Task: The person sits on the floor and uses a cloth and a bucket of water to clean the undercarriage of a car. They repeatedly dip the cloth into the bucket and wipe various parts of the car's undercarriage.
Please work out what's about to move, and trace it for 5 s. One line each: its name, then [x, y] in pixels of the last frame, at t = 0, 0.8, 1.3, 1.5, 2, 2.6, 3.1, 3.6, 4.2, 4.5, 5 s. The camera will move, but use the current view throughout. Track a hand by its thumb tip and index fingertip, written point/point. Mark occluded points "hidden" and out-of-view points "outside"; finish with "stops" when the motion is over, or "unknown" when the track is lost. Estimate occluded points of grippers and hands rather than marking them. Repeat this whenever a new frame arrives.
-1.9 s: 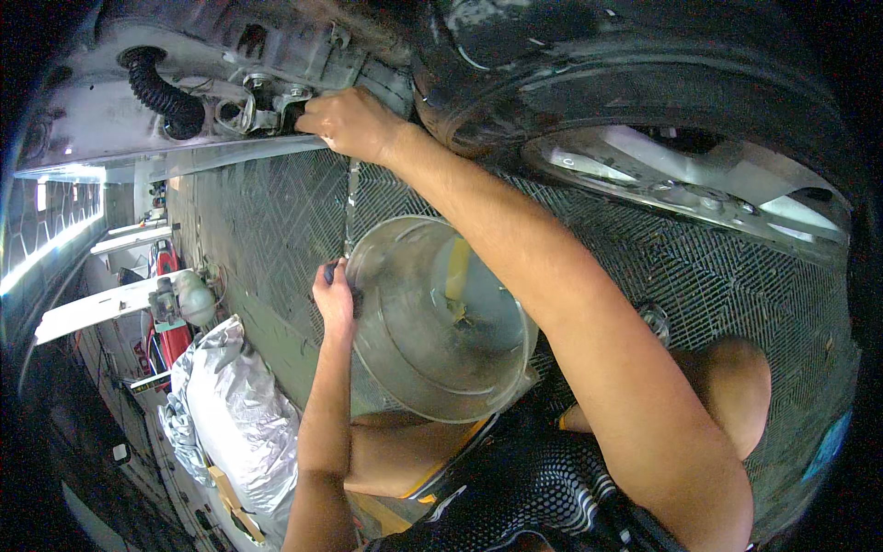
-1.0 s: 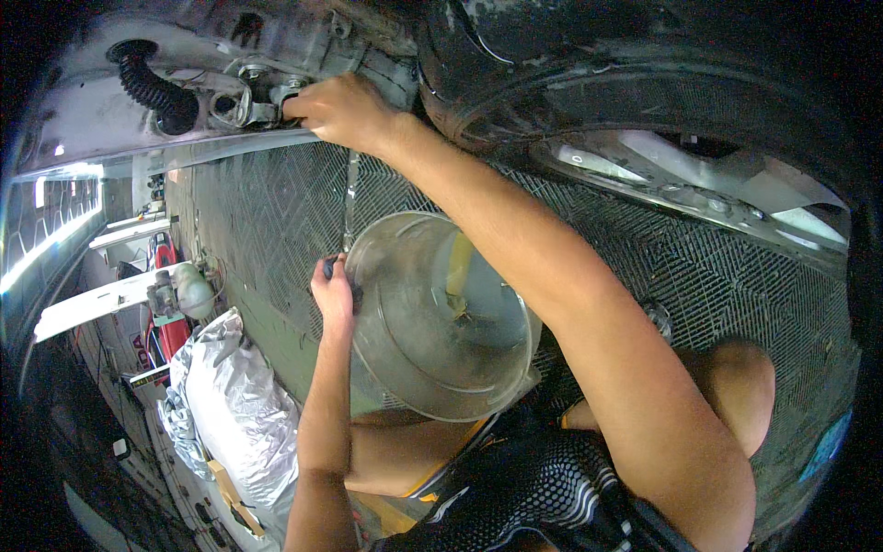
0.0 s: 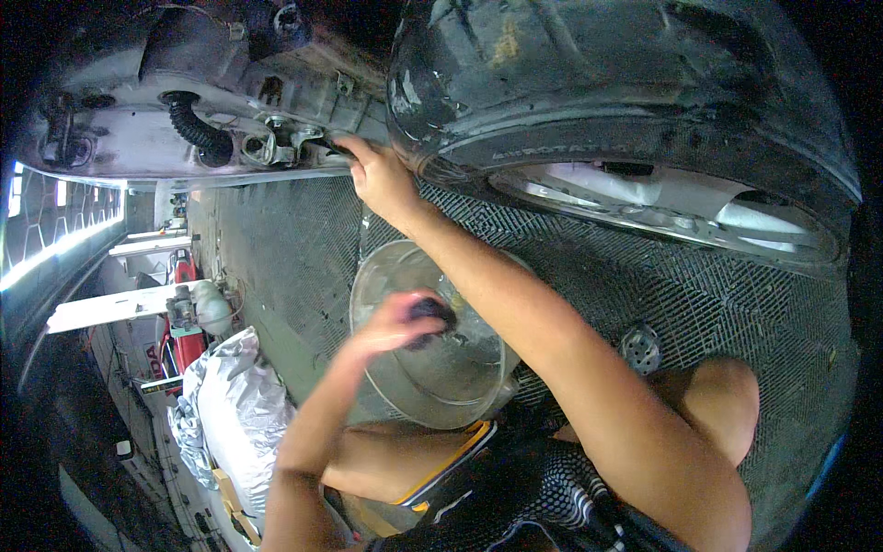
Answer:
dark blue cloth: [430, 317] [330, 148] [342, 289] stops
left hand: [448, 321]/[448, 303] [323, 183]/[331, 166] [351, 279]/[347, 276] stops
right hand: [353, 160]/[340, 136] [339, 156]/[327, 149] [353, 158]/[339, 149] [362, 164]/[347, 154] [344, 151]/[325, 136] [330, 139]/[335, 131] [328, 141]/[342, 141] [318, 137]/[327, 134] [327, 144]/[338, 142] [325, 142]/[334, 142] [348, 147]/[357, 145]

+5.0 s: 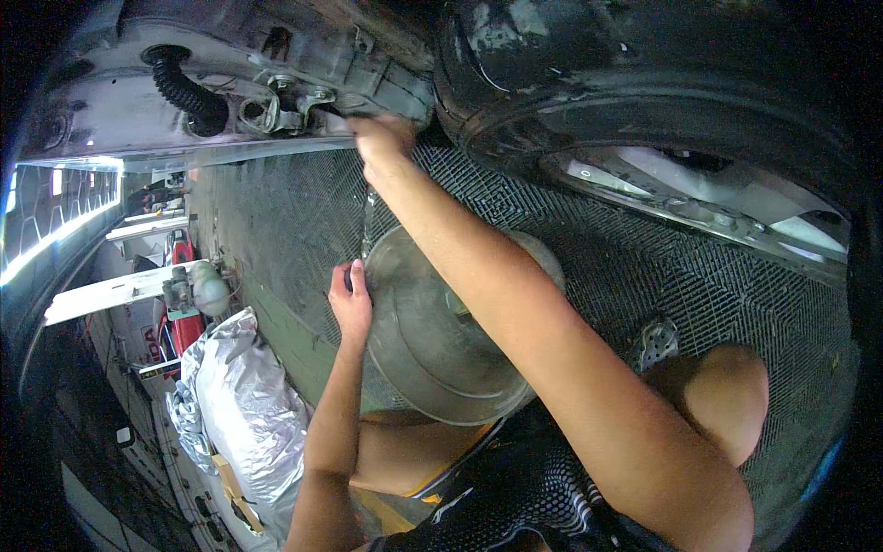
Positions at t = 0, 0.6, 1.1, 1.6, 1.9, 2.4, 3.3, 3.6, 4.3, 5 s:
dark blue cloth: [348, 277] [407, 290] [467, 302] [357, 141] [365, 257] [401, 299] [408, 282] [398, 285] [391, 285] [362, 181]
folded black sandpaper piece: [348, 119] [355, 121] [354, 130] [383, 145] [398, 153] hidden hidden [384, 135] [403, 123] [423, 111]
left hand: [352, 267]/[352, 271] [502, 325]/[509, 305] [483, 308]/[491, 282] [345, 121]/[344, 105] [383, 237]/[369, 230] [411, 305]/[401, 293] [420, 293]/[412, 276] [411, 293]/[405, 277] [403, 292]/[396, 277] [516, 298]/[513, 272]
right hand: [350, 127]/[359, 125] [365, 138]/[355, 125] [363, 130]/[355, 119] [358, 128]/[362, 120] [409, 148]/[419, 140] [400, 173]/[400, 129] [419, 146]/[445, 101] [382, 143]/[413, 83] [388, 151]/[429, 95] [416, 123]/[428, 102]

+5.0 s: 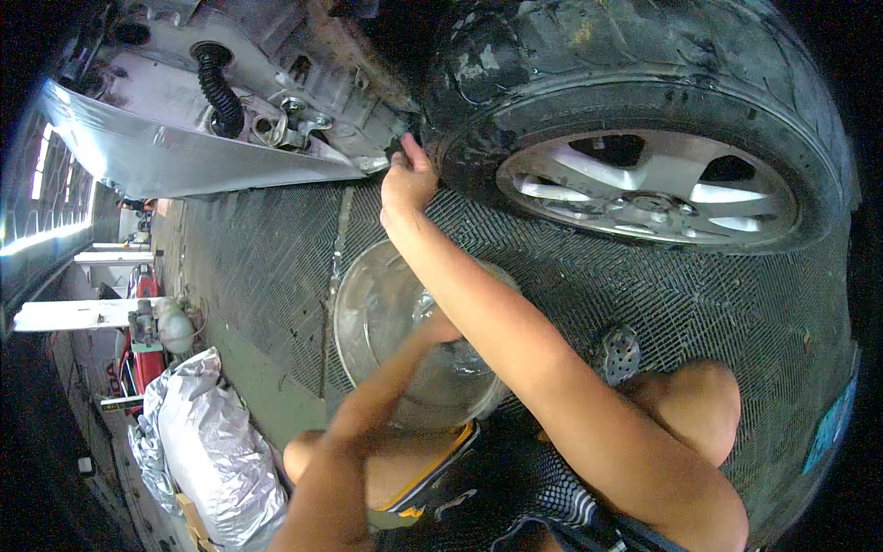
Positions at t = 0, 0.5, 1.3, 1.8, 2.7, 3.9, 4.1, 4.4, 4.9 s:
dark blue cloth: [344, 203] [334, 106] [321, 308] [390, 321] [333, 289] [352, 245] [360, 242] [365, 247] [336, 251]
folded black sandpaper piece: [396, 149] hidden hidden hidden hidden [416, 149] [409, 166] [428, 186] [433, 187]
left hand: [479, 319]/[475, 297] [323, 118]/[323, 90] [318, 313]/[315, 294] [391, 330]/[390, 310] [340, 306]/[345, 278] [360, 244]/[349, 238] [365, 242]/[353, 236] [369, 247]/[360, 241] [349, 249]/[325, 239]
right hand: [390, 158]/[401, 141] [324, 136]/[358, 104] [311, 133]/[342, 102] [357, 128]/[384, 125] [370, 127]/[394, 136] [403, 150]/[431, 140] [406, 159]/[412, 147] [426, 169]/[427, 174] [421, 174]/[425, 180]

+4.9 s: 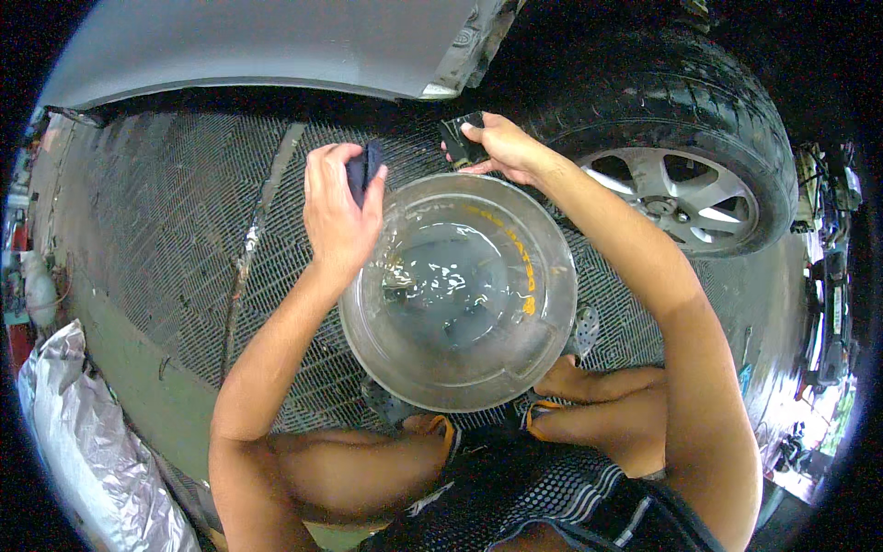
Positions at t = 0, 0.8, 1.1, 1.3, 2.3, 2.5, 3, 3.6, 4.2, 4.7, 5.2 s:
dark blue cloth: [363, 171] [479, 284] [433, 220] [387, 158] [350, 190] [345, 190] [343, 192] [338, 191] [334, 194] [336, 192] [354, 181]
folded black sandpaper piece: [464, 139] [455, 117] [452, 108] [450, 102] [434, 100] [426, 99] [420, 97] [407, 100] [400, 102] [417, 118] [434, 135]
left hand: [378, 173]/[356, 149] [465, 294]/[475, 288] [482, 80]/[487, 64] [382, 166]/[385, 142] [357, 187]/[347, 180] [354, 187]/[343, 180] [351, 187]/[340, 181] [346, 187]/[337, 180] [344, 188]/[336, 182] [343, 188]/[334, 181] [362, 182]/[350, 170]
right hand: [460, 121]/[454, 129] [456, 130]/[436, 108] [441, 106]/[434, 95] [449, 110]/[454, 98] [439, 110]/[433, 104] [437, 117]/[424, 103] [429, 117]/[412, 98] [427, 116]/[406, 94] [432, 114]/[401, 100] [427, 171]/[417, 160] [442, 138]/[432, 133]

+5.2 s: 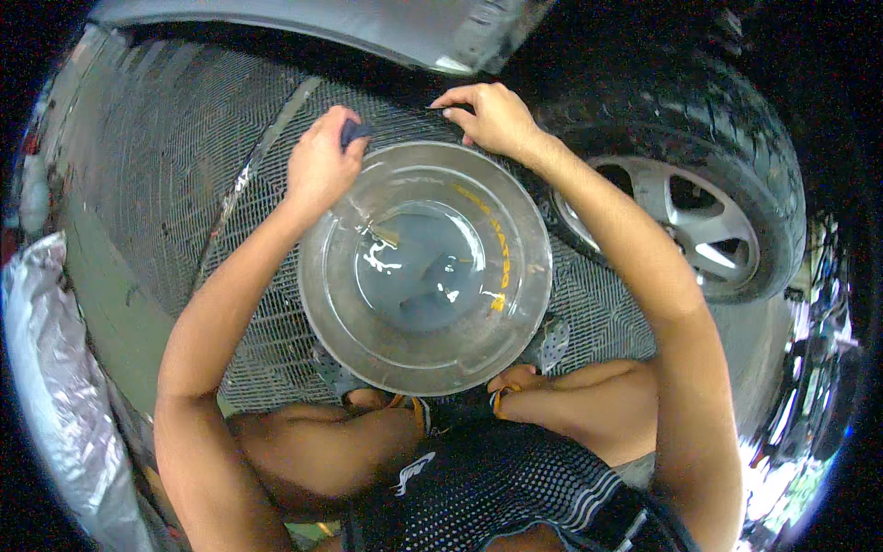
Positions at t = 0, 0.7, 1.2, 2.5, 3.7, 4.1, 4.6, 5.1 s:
dark blue cloth: [353, 132] [386, 121] [396, 127] [406, 313] [321, 156] [325, 155] [363, 182] [430, 106]
folded black sandpaper piece: [444, 108] hidden hidden hidden [383, 84] [389, 82] [404, 77] [420, 72]
left hand: [361, 136]/[352, 121] [385, 137]/[371, 118] [394, 139]/[381, 119] [404, 327]/[406, 300] [327, 162]/[318, 144] [330, 159]/[319, 144] [373, 187]/[377, 161] [428, 285]/[431, 264]
right hand: [451, 111]/[443, 105] [431, 70]/[438, 67] [436, 78]/[444, 67] [411, 109]/[401, 110] [392, 76]/[372, 97] [397, 73]/[379, 96] [430, 91]/[414, 94] [415, 85]/[415, 79]

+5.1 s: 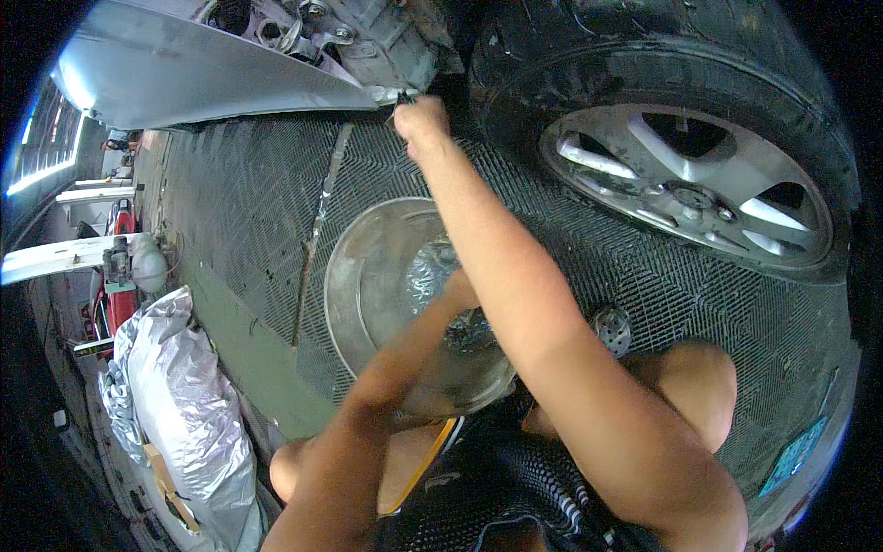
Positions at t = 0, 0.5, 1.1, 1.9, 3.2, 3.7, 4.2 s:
dark blue cloth: [360, 159] [382, 71] [426, 262] [302, 230] [517, 300] [411, 204] [391, 194]
folded black sandpaper piece: [404, 99] [401, 133] [399, 176] [343, 179] [356, 157] outside outside
left hand: [492, 289]/[496, 267] [382, 94]/[365, 72] [444, 265]/[434, 248] [280, 225]/[276, 199] [522, 314]/[516, 289] [418, 210]/[408, 193] [391, 176]/[378, 165]
right hand: [402, 114]/[406, 106] [364, 107]/[366, 105] [381, 170]/[385, 164] [337, 206]/[325, 199] [358, 170]/[357, 160] outside outside

